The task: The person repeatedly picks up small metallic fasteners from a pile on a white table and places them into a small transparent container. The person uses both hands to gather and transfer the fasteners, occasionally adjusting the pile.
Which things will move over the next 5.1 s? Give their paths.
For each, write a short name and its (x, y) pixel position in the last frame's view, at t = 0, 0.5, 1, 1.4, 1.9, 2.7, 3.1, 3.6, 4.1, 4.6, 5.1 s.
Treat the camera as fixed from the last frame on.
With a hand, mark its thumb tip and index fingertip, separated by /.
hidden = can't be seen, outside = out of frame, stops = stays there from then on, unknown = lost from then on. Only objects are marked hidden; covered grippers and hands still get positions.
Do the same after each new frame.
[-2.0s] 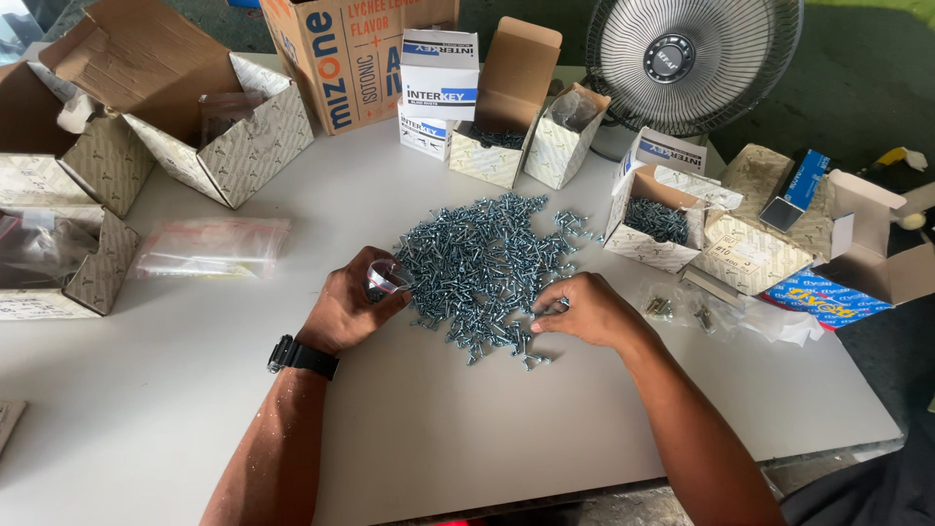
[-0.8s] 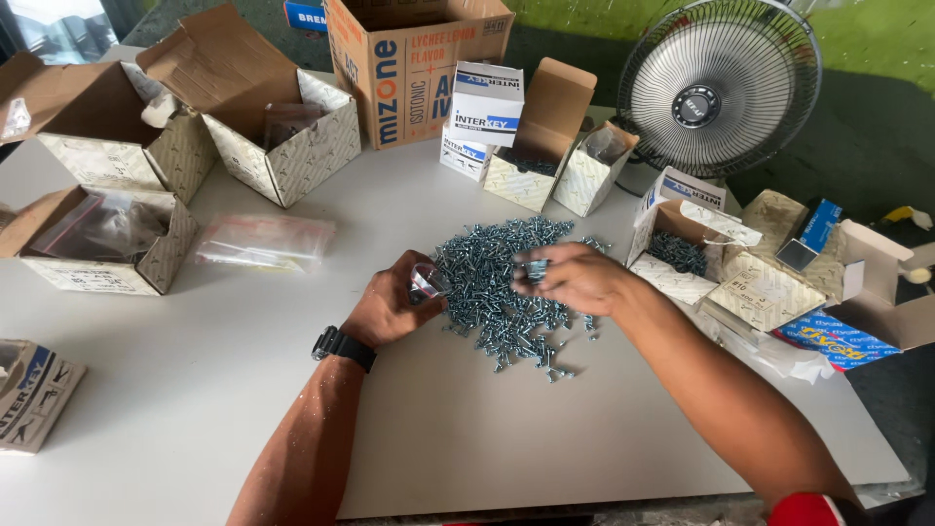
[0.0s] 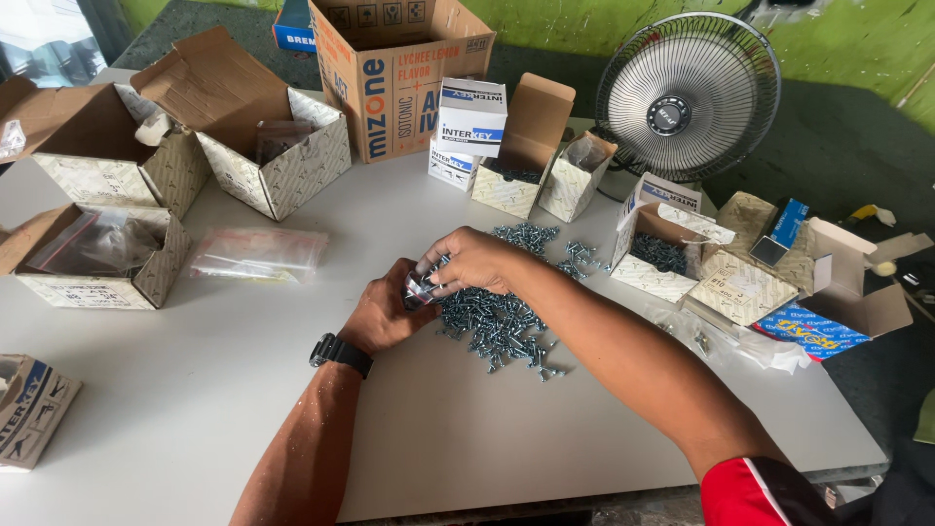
pile of bluish metal screws: (500, 307) (500, 307) (500, 307) (500, 307) (498, 285) stops
right hand: (432, 282)/(417, 272) (439, 276)/(415, 267) (438, 286)/(414, 277) (433, 283)/(413, 272) (458, 350)/(471, 291) (518, 354)/(550, 288) (522, 286)/(551, 244) (550, 262)/(561, 246) (532, 265)/(543, 242) (540, 260)/(589, 261) (540, 268)/(570, 272)

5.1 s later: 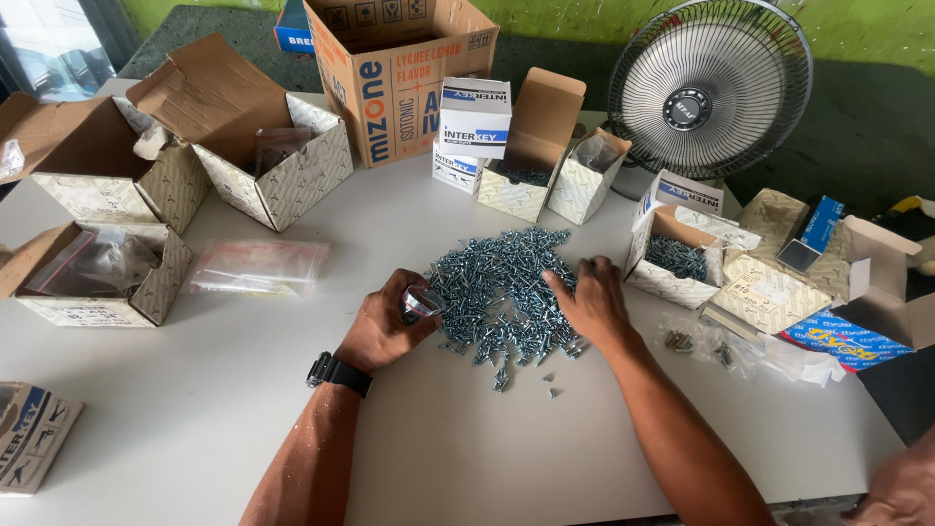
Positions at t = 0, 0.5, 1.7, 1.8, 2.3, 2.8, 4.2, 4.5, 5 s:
small clear plastic bag: (421, 302) (418, 301) (397, 291) (392, 286) (423, 303) stops
left hand: (438, 323)/(426, 292) (439, 322)/(426, 291) (425, 300)/(409, 277) (421, 294)/(402, 272) (440, 325)/(424, 275) (426, 325)/(425, 280) stops
right hand: (546, 272)/(579, 275) (495, 310)/(522, 259) (501, 310)/(526, 256) (500, 310)/(526, 257) (502, 286)/(500, 261) (474, 294)/(471, 285) (462, 286)/(459, 282) (477, 278)/(466, 272) (471, 284)/(474, 282)

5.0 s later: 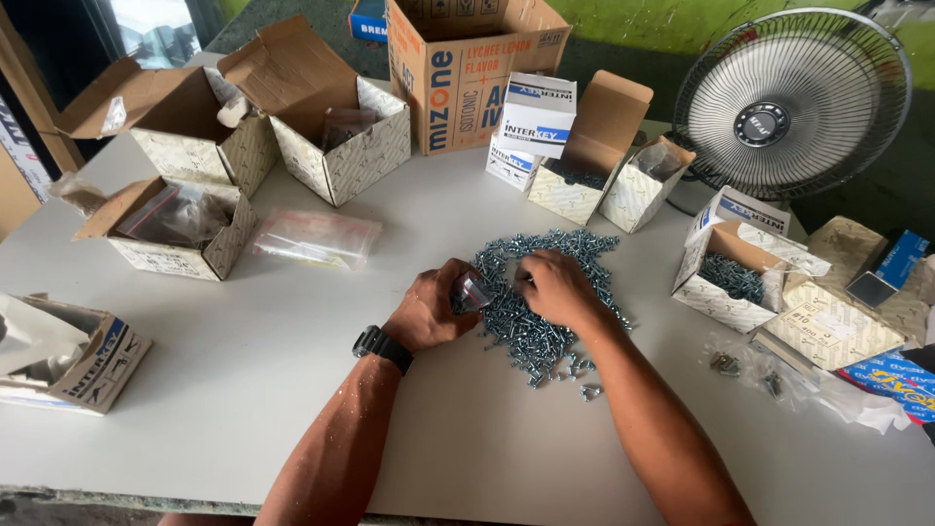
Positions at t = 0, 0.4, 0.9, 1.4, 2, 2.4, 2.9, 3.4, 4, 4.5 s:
right hand: (518, 284)/(520, 282) (541, 250)/(528, 262) (518, 305)/(517, 299) (536, 263)/(522, 269) (499, 298)/(502, 286) (507, 290)/(504, 285) (509, 290)/(516, 292) (502, 278)/(497, 276) (515, 291)/(512, 291) (519, 289)/(516, 286)

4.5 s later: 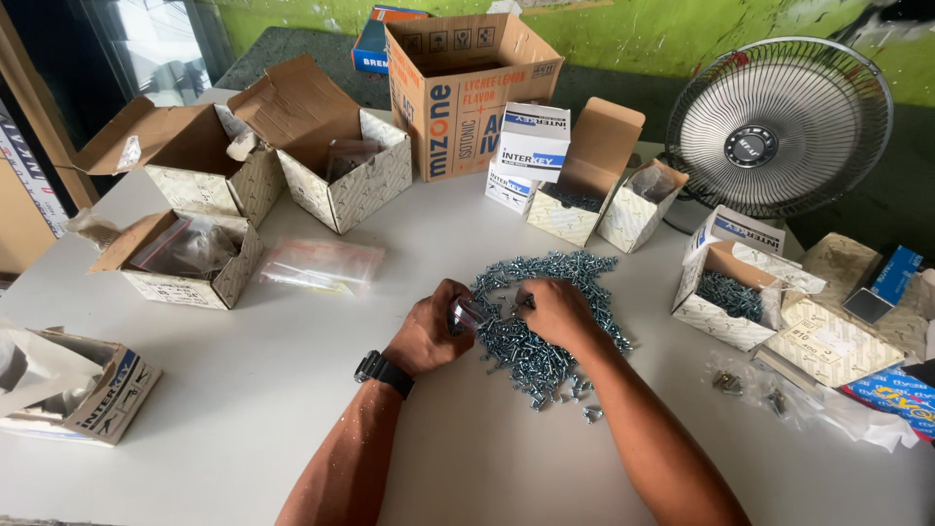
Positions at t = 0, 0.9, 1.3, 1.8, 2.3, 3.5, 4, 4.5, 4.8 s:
small handful of metal screws: (524, 301) (538, 291) (527, 305) (525, 300) (528, 293) (484, 313) hidden hidden hidden
right hand: (518, 308)/(516, 304) (520, 294)/(519, 296) (524, 311)/(524, 310) (506, 309)/(508, 305) (518, 300)/(514, 299) (490, 327)/(474, 297) (492, 329)/(472, 302) (478, 310)/(477, 296) (564, 303)/(561, 287)

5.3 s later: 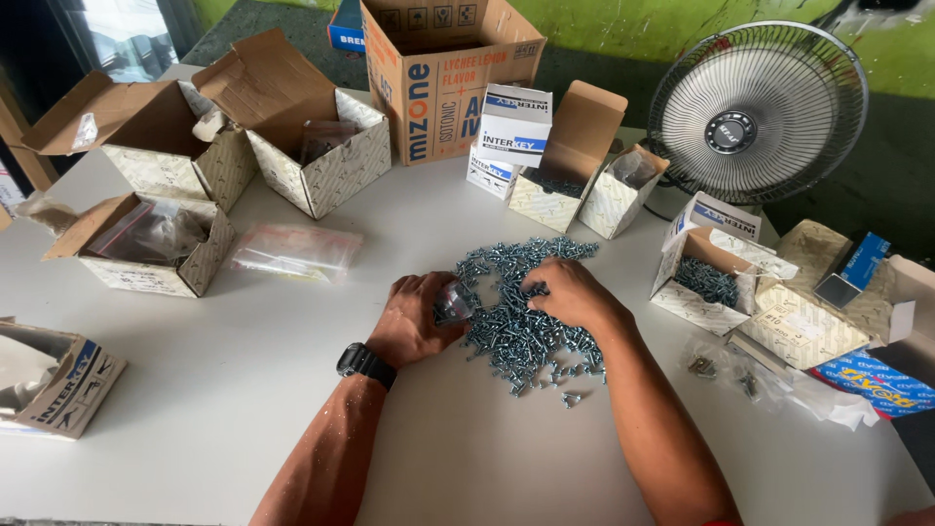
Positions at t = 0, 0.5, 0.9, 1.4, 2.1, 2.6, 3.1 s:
small clear plastic bag: (451, 302) (444, 298) (433, 288) (447, 300) (449, 303) (416, 297) (451, 297)
small handful of metal screws: (535, 291) (526, 293) (550, 282) (528, 292) (547, 266) (524, 276) hidden
left hand: (471, 327)/(456, 280) (456, 316)/(441, 289) (453, 301)/(431, 281) (451, 326)/(438, 286) (459, 324)/(447, 290) (426, 267)/(411, 260) (467, 326)/(448, 266)
right hand: (531, 302)/(526, 287) (525, 304)/(518, 290) (547, 287)/(539, 283) (527, 295)/(523, 292) (543, 281)/(537, 265) (524, 280)/(519, 271) (524, 276)/(511, 266)

